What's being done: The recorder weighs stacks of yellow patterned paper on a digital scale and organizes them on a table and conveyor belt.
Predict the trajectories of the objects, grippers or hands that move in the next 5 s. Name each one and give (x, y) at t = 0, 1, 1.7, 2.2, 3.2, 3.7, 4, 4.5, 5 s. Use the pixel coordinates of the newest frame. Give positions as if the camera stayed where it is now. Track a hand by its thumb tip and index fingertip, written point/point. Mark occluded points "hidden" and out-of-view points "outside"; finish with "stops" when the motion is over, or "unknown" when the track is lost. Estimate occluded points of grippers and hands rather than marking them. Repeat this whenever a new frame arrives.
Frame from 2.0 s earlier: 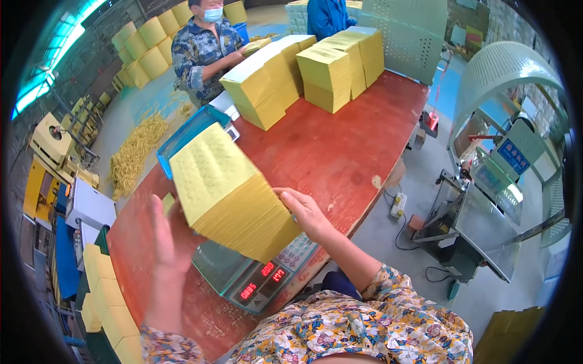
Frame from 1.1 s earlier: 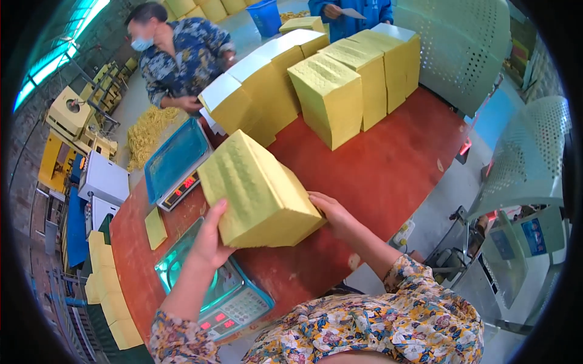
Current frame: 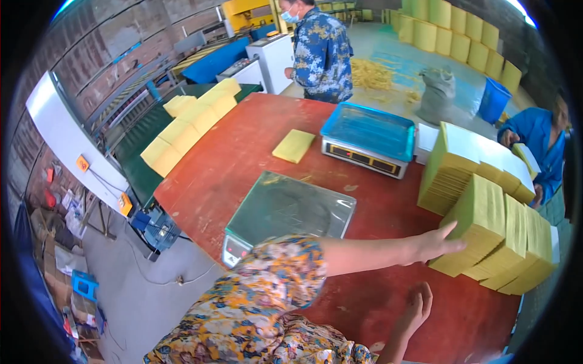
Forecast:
tall yellow paper stack: (469, 226) (453, 224) stops
yellow embossed paper stack: (167, 160) (166, 158) (175, 163) (181, 209) (282, 202) stops
left hand: (466, 242)/(453, 226) (156, 153)/(154, 150) (169, 154)/(170, 159) (176, 201)/(179, 195) (282, 207)/(292, 199) (191, 144)/(185, 135) (189, 143)/(183, 130) (184, 154)/(184, 133) (185, 141)/(182, 128)
right hand: (420, 293)/(425, 282) (176, 210)/(176, 202) (183, 209)/(183, 201) (182, 246)/(189, 246) (272, 227)/(288, 204) (221, 206)/(219, 178) (181, 180)/(180, 165) (178, 174)/(179, 160) (181, 158)/(188, 152)

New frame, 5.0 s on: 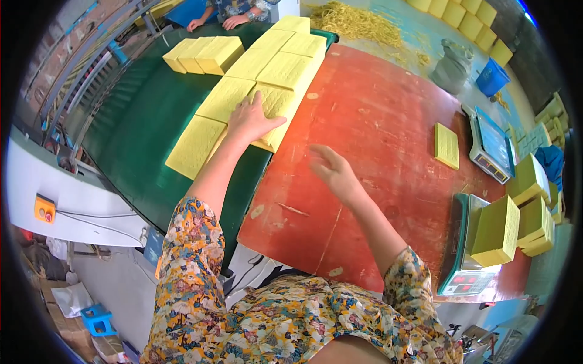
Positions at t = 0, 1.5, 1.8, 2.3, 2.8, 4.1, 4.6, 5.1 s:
yellow embossed paper stack: (269, 114) (382, 246) (381, 246) (385, 254) (381, 271) (409, 291) (529, 221) (522, 218)
left hand: (280, 120)/(256, 93) (398, 240)/(406, 209) (354, 220)/(336, 202) (368, 232)/(347, 211) (374, 275)/(367, 261) (382, 292)/(385, 277) (541, 210)/(528, 198) (534, 210)/(520, 198)
right hand: (312, 167)/(312, 149) (414, 244)/(414, 231) (404, 262)/(410, 244) (404, 274)/(406, 254) (402, 278)/(396, 266) (427, 293)/(418, 277) (527, 221)/(521, 213) (519, 221)/(512, 215)

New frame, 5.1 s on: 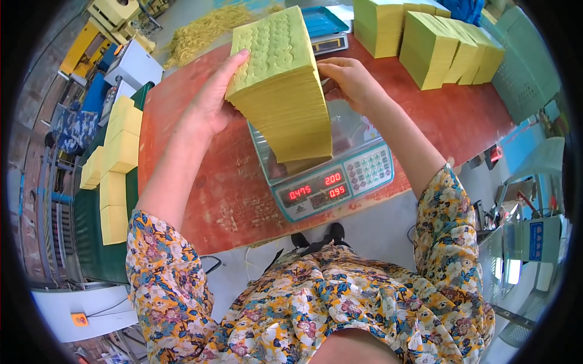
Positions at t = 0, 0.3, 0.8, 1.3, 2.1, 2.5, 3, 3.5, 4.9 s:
yellow embossed paper stack: (275, 68) (280, 64) (293, 65) (282, 71) (295, 77) stops
thin sheaf of yellow paper: hidden hidden hidden hidden hidden hidden hidden (226, 83) (239, 222)
left hand: (247, 49)/(257, 56) (243, 49)/(260, 59) (268, 87)/(278, 80) (248, 91)/(257, 88) (273, 274)/(282, 271) (280, 279)/(289, 276) (249, 233)/(256, 228) (229, 121)/(227, 116) (247, 255)/(244, 250)
right hand: (317, 66)/(309, 70) (322, 68)/(315, 69) (336, 59)/(319, 64) (332, 62)/(313, 65) (332, 271)/(323, 269) (330, 278)/(322, 276) (281, 258)/(273, 257) (256, 236)/(247, 227) (262, 224)/(257, 225)

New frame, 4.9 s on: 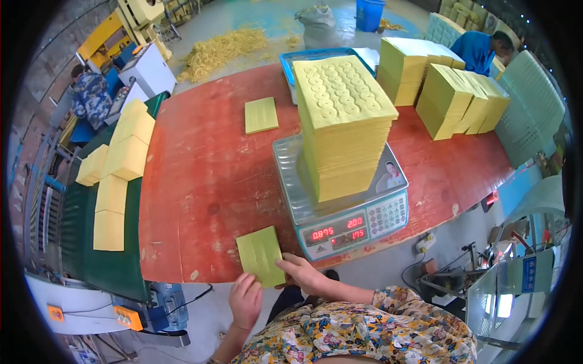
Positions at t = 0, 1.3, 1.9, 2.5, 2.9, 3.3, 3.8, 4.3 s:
yellow embossed paper stack: (344, 109) (344, 109) (344, 109) (344, 109) (344, 109) (344, 109) (339, 129) (339, 133)
thin sheaf of yellow paper: (261, 257) (331, 73) (342, 87) (338, 82) (342, 81) (344, 84) (342, 85) (340, 88)
left hand: (259, 288)/(257, 283) (301, 72)/(300, 88) (347, 123)/(333, 69) (340, 122)/(337, 89) (339, 113)/(335, 84) (343, 119)/(338, 85) (281, 87)/(301, 80) (239, 164)/(242, 133)
right hand: (279, 260)/(271, 260) (365, 75)/(360, 73) (374, 88)/(373, 73) (373, 89)/(373, 75) (374, 110)/(373, 81) (377, 113)/(374, 86) (383, 117)/(386, 85) (421, 163)/(420, 130)

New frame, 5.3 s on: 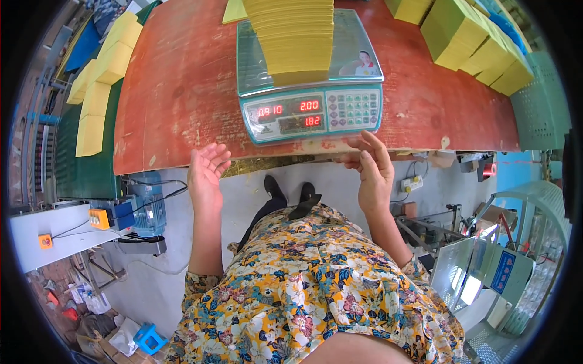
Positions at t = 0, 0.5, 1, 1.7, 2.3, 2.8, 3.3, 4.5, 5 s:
yellow embossed paper stack: (297, 50) (297, 50) (297, 50) (347, 67) (369, 73) (431, 48) (423, 37) stops
yellow embossed paper stack: (290, 11) (290, 11) (290, 11) (337, 16) (352, 15) (416, 11) (420, 6) (436, 9) (436, 9)
left hand: (193, 152)/(213, 145) (190, 116)/(212, 111) (206, 8)/(232, 6) (299, 40)/(308, 37) outside outside outside/(411, 4) (145, 138)/(158, 134) (107, 108)/(115, 104)
right hand: (364, 153)/(363, 133) (340, 147)/(337, 130) (369, 30)/(362, 16) (390, 56)/(374, 44) (381, 80)/(366, 76) (434, 62)/(421, 56) (432, 64)/(426, 61) (186, 138)/(177, 129) (123, 97)/(119, 94)

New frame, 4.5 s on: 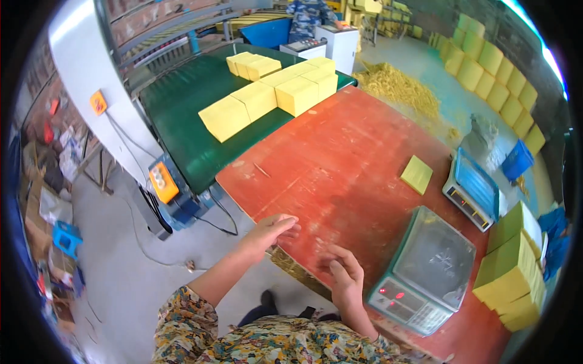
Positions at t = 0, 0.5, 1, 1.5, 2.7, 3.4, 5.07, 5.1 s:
yellow embossed paper stack: (297, 96) (297, 96) (292, 95) (295, 103) (307, 259) (422, 254) (454, 255) (454, 255)
yellow embossed paper stack: (321, 83) (321, 83) (321, 83) (321, 91) (349, 206) (349, 206) (323, 256) (319, 257)
left hand: (293, 218)/(299, 222) (273, 140)/(277, 143) (294, 93)/(289, 84) (292, 105)/(291, 91) (297, 275)/(304, 238) (372, 250)/(387, 245) (279, 255)/(283, 243) (278, 257)/(285, 251)
right hand: (333, 264)/(330, 248) (296, 154)/(294, 146) (332, 81)/(340, 84) (336, 88)/(337, 91) (330, 294)/(335, 285) (405, 309)/(447, 280) (334, 271)/(354, 256) (331, 274)/(353, 260)

